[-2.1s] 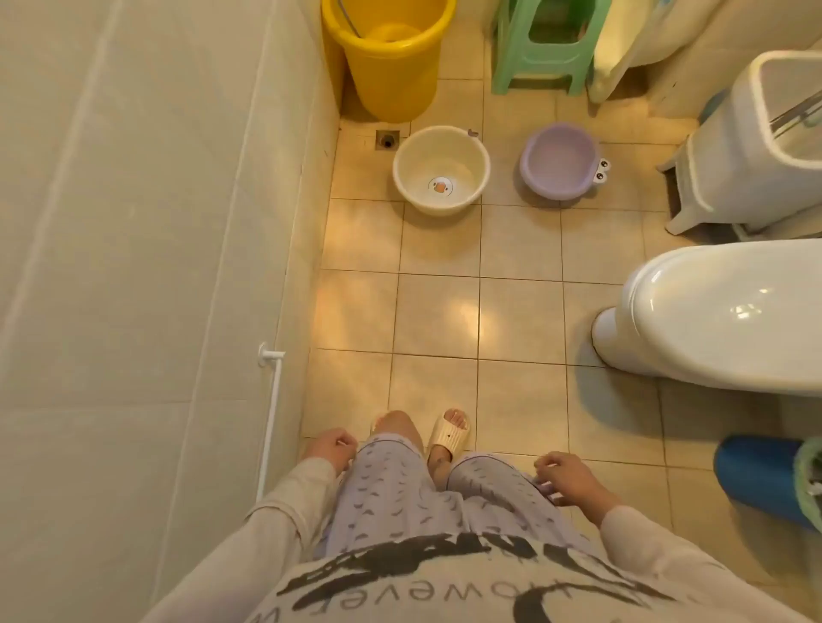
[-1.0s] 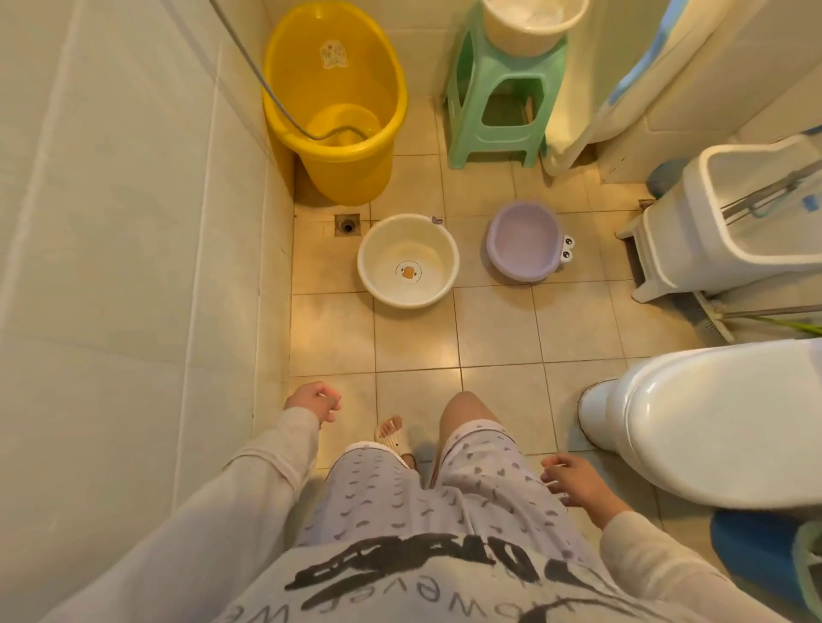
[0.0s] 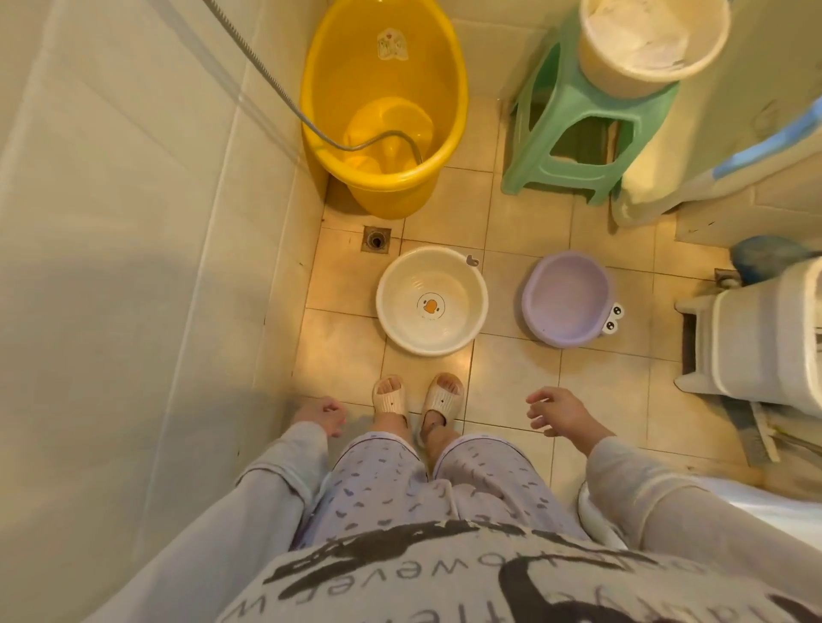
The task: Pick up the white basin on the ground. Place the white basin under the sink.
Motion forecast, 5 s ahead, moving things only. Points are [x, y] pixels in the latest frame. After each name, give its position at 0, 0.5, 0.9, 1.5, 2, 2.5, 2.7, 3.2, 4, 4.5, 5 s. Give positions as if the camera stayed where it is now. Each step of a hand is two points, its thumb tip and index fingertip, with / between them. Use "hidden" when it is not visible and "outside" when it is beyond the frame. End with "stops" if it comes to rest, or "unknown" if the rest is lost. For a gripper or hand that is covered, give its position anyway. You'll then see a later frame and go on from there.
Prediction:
white basin with duck print: [432, 302] [432, 302] [432, 302] [436, 301] [420, 338] [446, 353] [462, 344] [530, 408] outside outside outside
left hand: [338, 417]/[344, 416] [361, 358]/[363, 365] [388, 318]/[383, 320] [377, 318]/[374, 314] [329, 351]/[330, 350] [334, 365]/[340, 356] [346, 340]/[346, 328] [458, 313]/[464, 304] [537, 614]/[546, 607] outside outside
right hand: [537, 408]/[528, 406] [514, 378]/[505, 376] [482, 321]/[487, 319] [491, 324]/[497, 318] [501, 366]/[508, 356] [549, 379]/[548, 356] [570, 376]/[571, 353] [590, 529]/[602, 513] outside outside outside

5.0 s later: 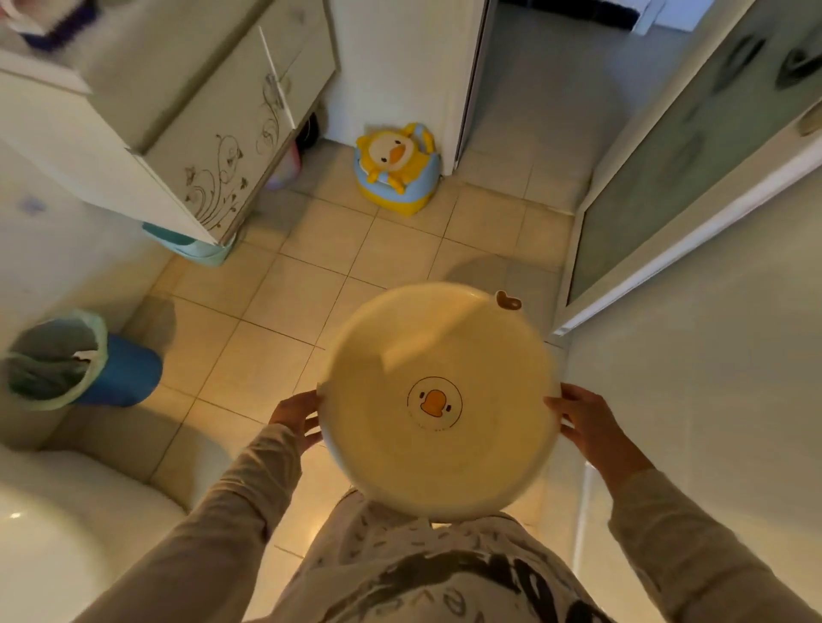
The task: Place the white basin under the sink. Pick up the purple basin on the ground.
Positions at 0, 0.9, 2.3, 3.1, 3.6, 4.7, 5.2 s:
white basin with duck print: [438, 401] [461, 222] [380, 164] [369, 244] [299, 228] [289, 231] [289, 231]
left hand: [322, 400]/[330, 397] [379, 227]/[379, 233] [344, 195]/[344, 187] [342, 270]/[341, 276] [290, 254]/[287, 259] [406, 234]/[406, 228] [364, 199]/[365, 205]
right hand: [544, 402]/[541, 384] [543, 183]/[536, 177] [413, 100]/[406, 108] [391, 199]/[389, 202] [323, 190]/[318, 190] [434, 162]/[434, 168] [430, 107]/[430, 113]

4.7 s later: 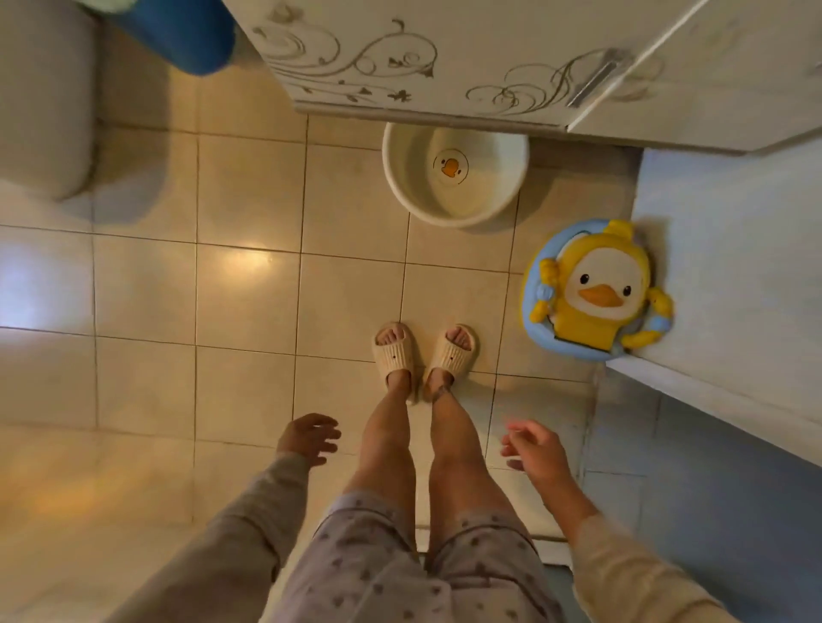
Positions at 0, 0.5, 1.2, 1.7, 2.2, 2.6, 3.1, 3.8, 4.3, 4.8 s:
left hand: [329, 437]/[339, 435] [280, 414]/[296, 402] outside outside outside outside outside outside outside outside
right hand: [510, 433]/[502, 431] [585, 453]/[576, 449] [462, 328]/[452, 334] [279, 356]/[271, 358] [189, 322]/[193, 321] outside outside outside outside outside

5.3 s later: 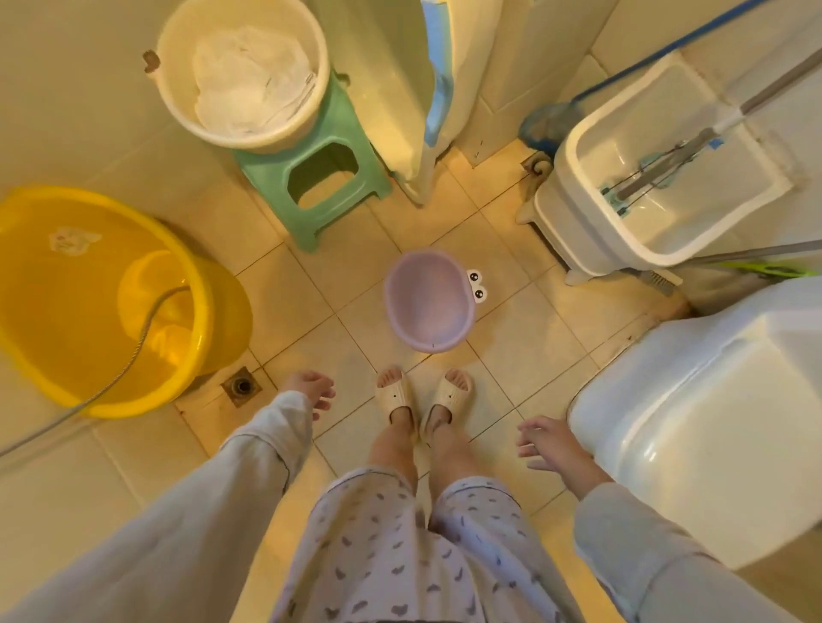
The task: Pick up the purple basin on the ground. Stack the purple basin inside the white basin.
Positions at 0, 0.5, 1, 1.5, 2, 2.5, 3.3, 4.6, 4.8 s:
purple basin with cartoon eyes: [429, 301] [429, 301] [431, 295] [434, 328] [462, 359] [493, 382] outside outside outside
left hand: [327, 382]/[334, 383] [382, 323]/[386, 321] [395, 303]/[390, 301] [374, 333]/[375, 330] [364, 341]/[363, 342] [395, 335]/[390, 335] [613, 606]/[616, 595] outside outside
right hand: [525, 432]/[516, 431] [493, 345]/[490, 340] [467, 328]/[469, 324] [494, 352]/[492, 348] [559, 400]/[551, 389] [580, 451]/[583, 434] outside outside outside

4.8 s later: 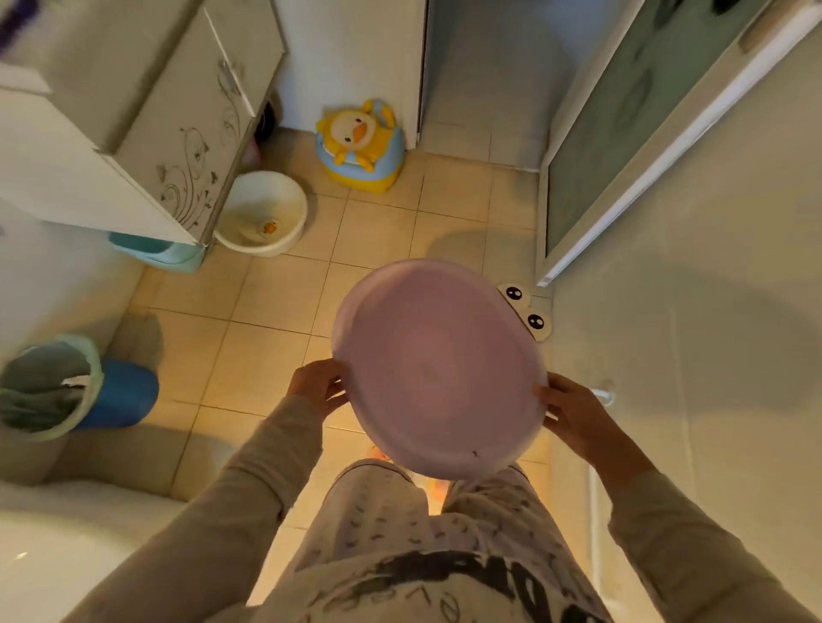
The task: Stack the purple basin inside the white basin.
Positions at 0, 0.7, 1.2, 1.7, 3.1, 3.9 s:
purple basin with cartoon eyes: [439, 367] [470, 203] [428, 125] [377, 70] [304, 186] [266, 202]
left hand: [346, 369]/[350, 366] [408, 237]/[403, 237] [374, 158]/[372, 156] [333, 100]/[330, 101] [301, 216]/[297, 211] [276, 229]/[272, 223]
right hand: [533, 392]/[525, 374] [540, 185]/[531, 174] [486, 102]/[479, 97] [423, 40]/[416, 45] [322, 161]/[318, 157] [288, 190]/[285, 186]

